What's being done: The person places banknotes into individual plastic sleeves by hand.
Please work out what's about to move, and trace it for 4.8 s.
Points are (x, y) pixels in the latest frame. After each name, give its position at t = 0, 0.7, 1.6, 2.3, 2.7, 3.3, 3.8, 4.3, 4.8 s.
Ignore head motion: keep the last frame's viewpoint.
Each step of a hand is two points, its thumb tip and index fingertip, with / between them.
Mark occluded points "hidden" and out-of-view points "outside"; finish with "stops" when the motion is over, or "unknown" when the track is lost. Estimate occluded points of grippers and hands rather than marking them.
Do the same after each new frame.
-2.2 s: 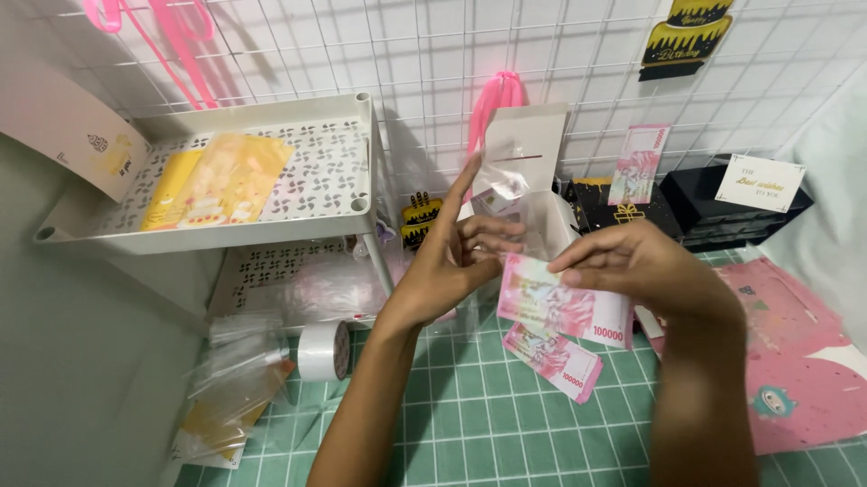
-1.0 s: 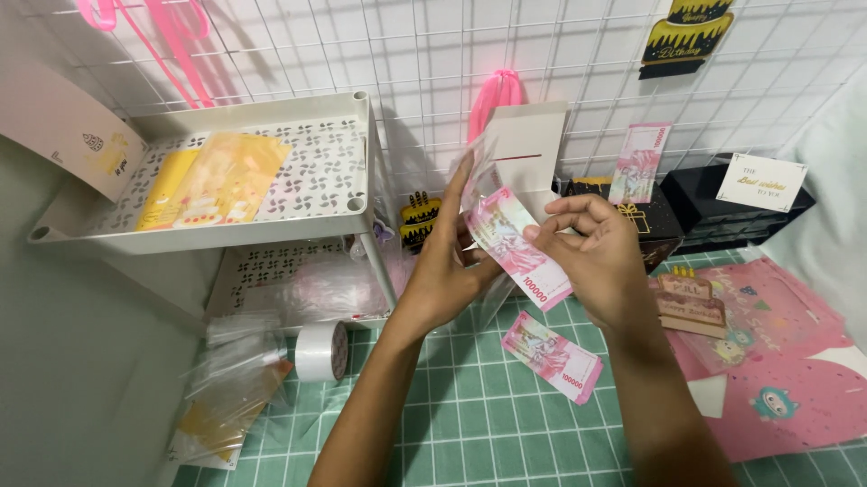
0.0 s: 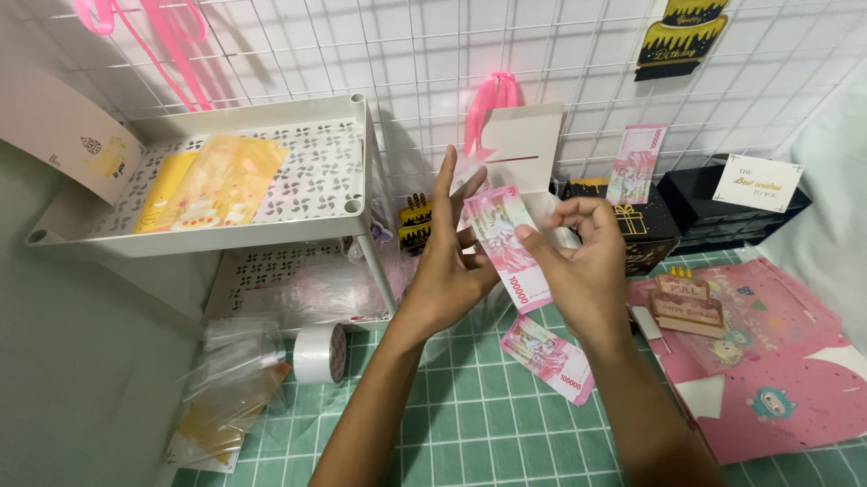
pink 100000 banknote: (511, 249) (514, 254) (481, 280) (481, 273) (475, 263) (486, 261) (479, 255) (481, 251) (477, 245)
clear plastic sleeve strip: (481, 196) (493, 216) (450, 204) (453, 207) (448, 206) (456, 225) (458, 227) (464, 230) (471, 238)
left hand: (509, 261)/(447, 154) (458, 235)/(451, 205) (425, 187)/(458, 155) (414, 185)/(454, 155) (412, 184)/(447, 154) stops
right hand: (523, 227)/(560, 211) (517, 241)/(513, 234) (480, 273)/(480, 281) (486, 269)/(486, 281) (479, 258)/(472, 259) (499, 248)/(494, 253) (491, 248)/(493, 251) (491, 253)/(498, 263) (497, 256)/(500, 261)

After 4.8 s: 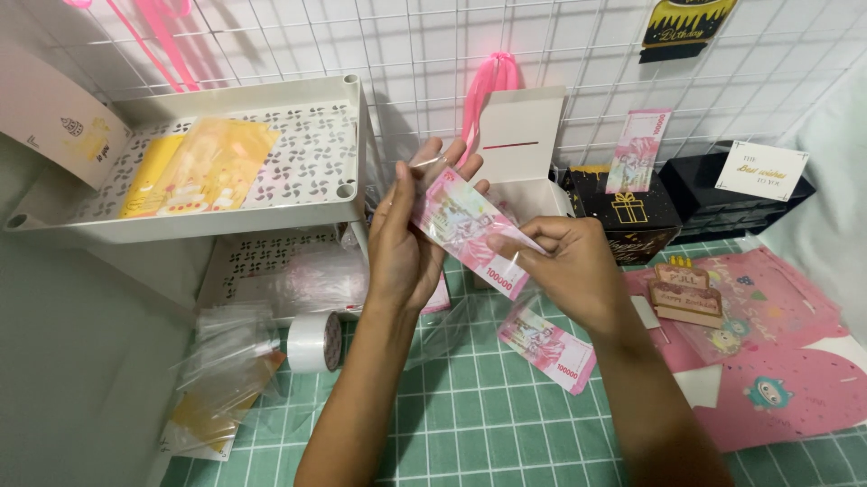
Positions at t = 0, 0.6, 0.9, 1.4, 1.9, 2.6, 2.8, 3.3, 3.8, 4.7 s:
pink 100000 banknote: (474, 234) (475, 227) (477, 226) (476, 221) (527, 173) hidden hidden hidden hidden hidden
clear plastic sleeve strip: (467, 226) (474, 227) (477, 227) (479, 225) (524, 230) (511, 250) (510, 253) (514, 250) (525, 232) (500, 263)
left hand: (404, 170)/(440, 140) (407, 167)/(453, 143) (411, 170)/(454, 147) (449, 181)/(472, 152) (532, 301)/(536, 279) (500, 311)/(483, 304) (525, 315)/(497, 330) (525, 308)/(530, 291) (507, 272)/(520, 244) (507, 302)/(525, 238)
right hand: (494, 246)/(498, 250) (503, 248)/(508, 259) (504, 256)/(502, 255) (507, 269)/(508, 270) (546, 210)/(536, 218) (527, 227)/(511, 208) (530, 217)/(516, 193) (531, 209)/(520, 191) (577, 169)/(564, 207) (539, 341)/(544, 328)

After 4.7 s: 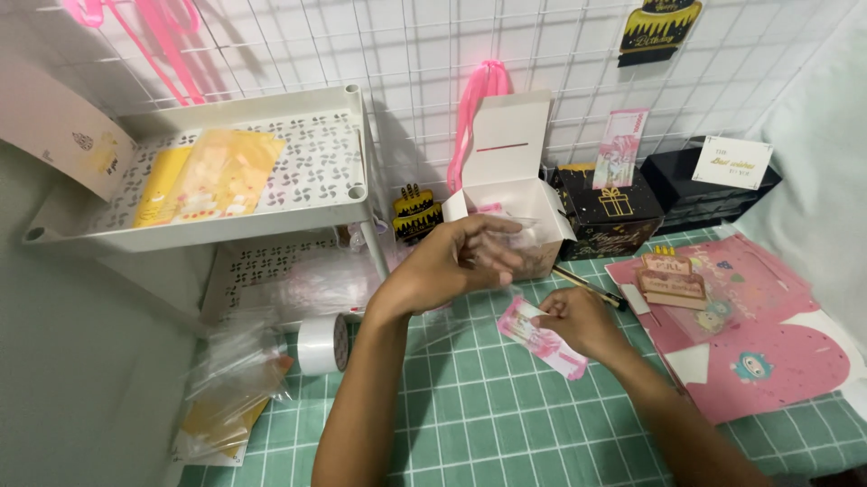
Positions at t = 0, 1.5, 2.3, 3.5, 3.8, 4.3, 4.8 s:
pink 100000 banknote: (543, 337) (530, 259) (527, 251) (537, 246) (545, 249) (538, 279) (529, 306)
clear plastic sleeve strip: (501, 250) (502, 196) (504, 197) (524, 218) (534, 217) (525, 249) (524, 239)
left hand: (511, 286)/(523, 226) (494, 255)/(500, 167) (519, 268)/(502, 175) (568, 289)/(536, 192) (563, 296)/(524, 182) (488, 203)/(524, 219) (506, 208)/(535, 196)
right hand: (537, 329)/(541, 316) (528, 235)/(525, 253) (545, 226)/(549, 236) (557, 256)/(577, 245) (547, 271)/(540, 256) (541, 292)/(533, 291) (536, 318)/(526, 323)

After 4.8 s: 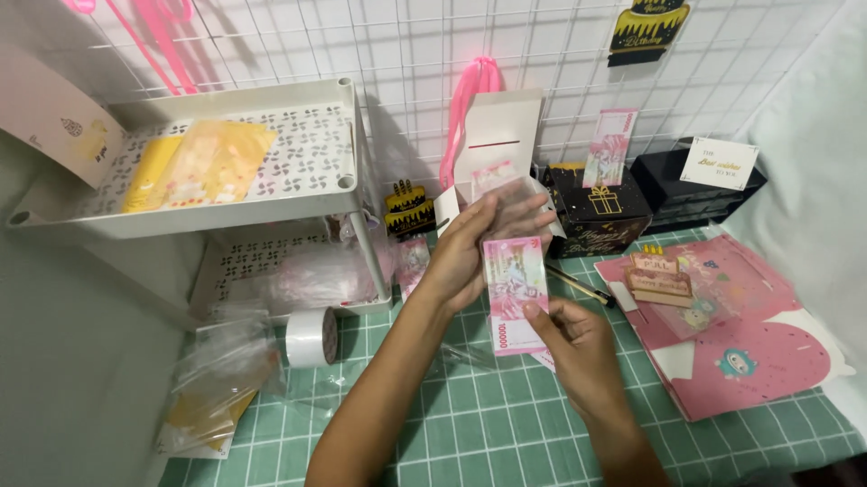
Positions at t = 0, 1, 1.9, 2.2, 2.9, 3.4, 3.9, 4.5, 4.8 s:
pink 100000 banknote: (518, 295) (525, 280) (533, 277) (532, 277) (536, 270) (527, 260) hidden hidden hidden
clear plastic sleeve strip: (515, 230) (521, 246) (529, 257) (530, 262) (535, 265) (530, 280) (519, 252) (512, 197) (505, 213)
left hand: (497, 199)/(526, 188) (504, 206)/(540, 192) (544, 249)/(551, 201) (547, 244)/(557, 206) (546, 238)/(562, 221) (527, 228)/(544, 213) (479, 184)/(540, 228) (508, 221)/(518, 228) (512, 283)/(506, 257)
right hand: (526, 309)/(516, 315) (532, 312)/(530, 327) (542, 305)/(536, 325) (538, 307)/(533, 334) (540, 306)/(532, 303) (529, 348)/(523, 315) (531, 228)/(525, 226) (509, 198)/(524, 144) (505, 191)/(506, 179)

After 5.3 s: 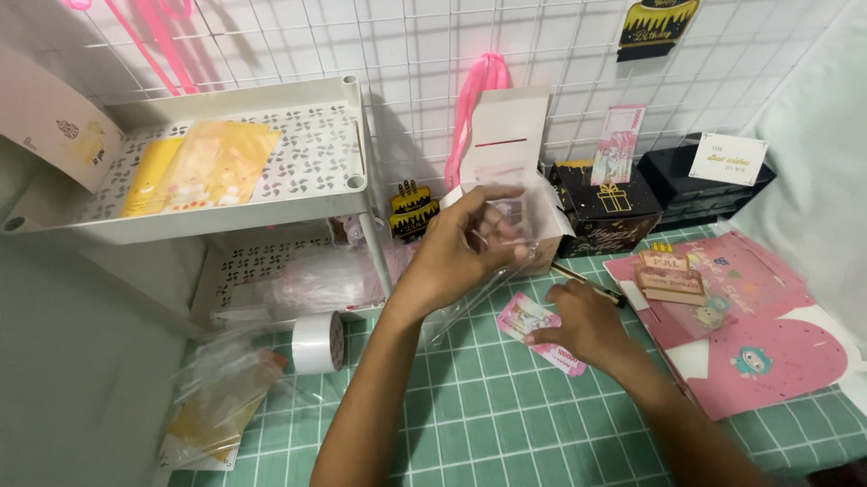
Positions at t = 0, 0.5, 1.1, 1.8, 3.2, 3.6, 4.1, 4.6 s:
pink 100000 banknote: (540, 333) (542, 330) (583, 290) (581, 236) (550, 330) (549, 361) (547, 343) (553, 302)
clear plastic sleeve strip: (508, 230) (502, 233) (497, 210) (512, 200) (508, 283) (515, 299) (510, 294) (501, 287)
left hand: (524, 257)/(518, 195) (527, 254)/(520, 173) (503, 210)/(496, 161) (518, 225)/(515, 160) (517, 318)/(492, 266) (519, 315)/(492, 266) (528, 323)/(501, 267) (509, 308)/(497, 270)
right hand: (529, 344)/(549, 303) (539, 324)/(545, 310) (554, 269)/(568, 284) (574, 221)/(570, 213) (537, 315)/(529, 288) (526, 336)/(526, 341) (531, 315)/(530, 322) (556, 276)/(553, 286)

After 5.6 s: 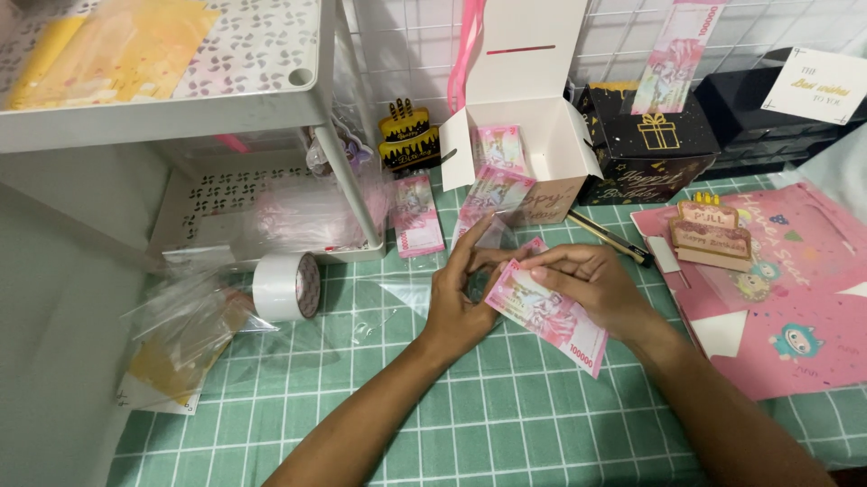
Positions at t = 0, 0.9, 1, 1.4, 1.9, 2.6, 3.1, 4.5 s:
pink 100000 banknote: (547, 317) (539, 290) (536, 289) (537, 299) (531, 289) (534, 293) (548, 309) (555, 321)
clear plastic sleeve strip: (485, 246) (492, 244) (493, 244) (494, 244) (499, 242) (504, 240) (512, 256) (525, 276)
left hand: (508, 266)/(493, 210) (506, 275)/(498, 221) (508, 277)/(498, 221) (513, 285)/(497, 218) (516, 277)/(496, 211) (528, 290)/(490, 210) (539, 311)/(506, 229) (525, 283)/(533, 254)
right hand: (535, 274)/(522, 266) (540, 255)/(547, 249) (539, 253)/(554, 253) (537, 261)/(566, 263) (549, 252)/(578, 277) (539, 251)/(572, 271) (562, 272)/(596, 298) (552, 282)/(578, 280)

